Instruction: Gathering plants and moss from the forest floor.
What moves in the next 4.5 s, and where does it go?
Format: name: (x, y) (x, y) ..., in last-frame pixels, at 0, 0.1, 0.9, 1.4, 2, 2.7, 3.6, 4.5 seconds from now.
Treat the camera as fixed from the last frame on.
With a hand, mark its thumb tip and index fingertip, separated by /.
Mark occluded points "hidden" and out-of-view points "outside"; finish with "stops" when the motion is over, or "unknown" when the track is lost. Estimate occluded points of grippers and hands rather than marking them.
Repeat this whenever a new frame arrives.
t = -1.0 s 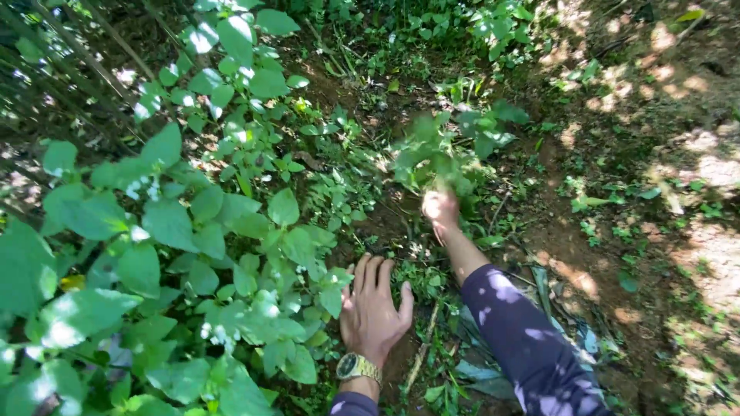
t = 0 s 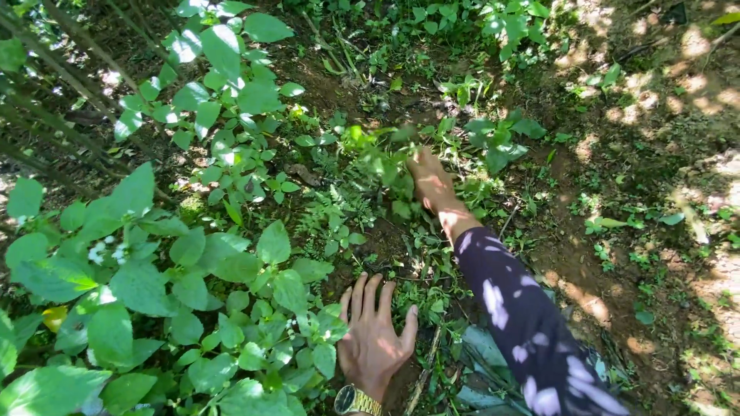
bunch of green weeds: (385, 162) (396, 161) (433, 223) (434, 255) hidden hidden hidden hidden
left hand: (409, 305)/(386, 281) (409, 303)/(385, 279) (418, 304)/(388, 283) (426, 303)/(401, 287) (432, 325)/(429, 292) (356, 364)/(369, 339) outside outside
right hand: (406, 163)/(412, 158) (415, 163)/(417, 158) (469, 230)/(478, 219) (453, 259)/(465, 264) (565, 332)/(575, 295) (504, 353)/(506, 341) (325, 340)/(331, 326) outside

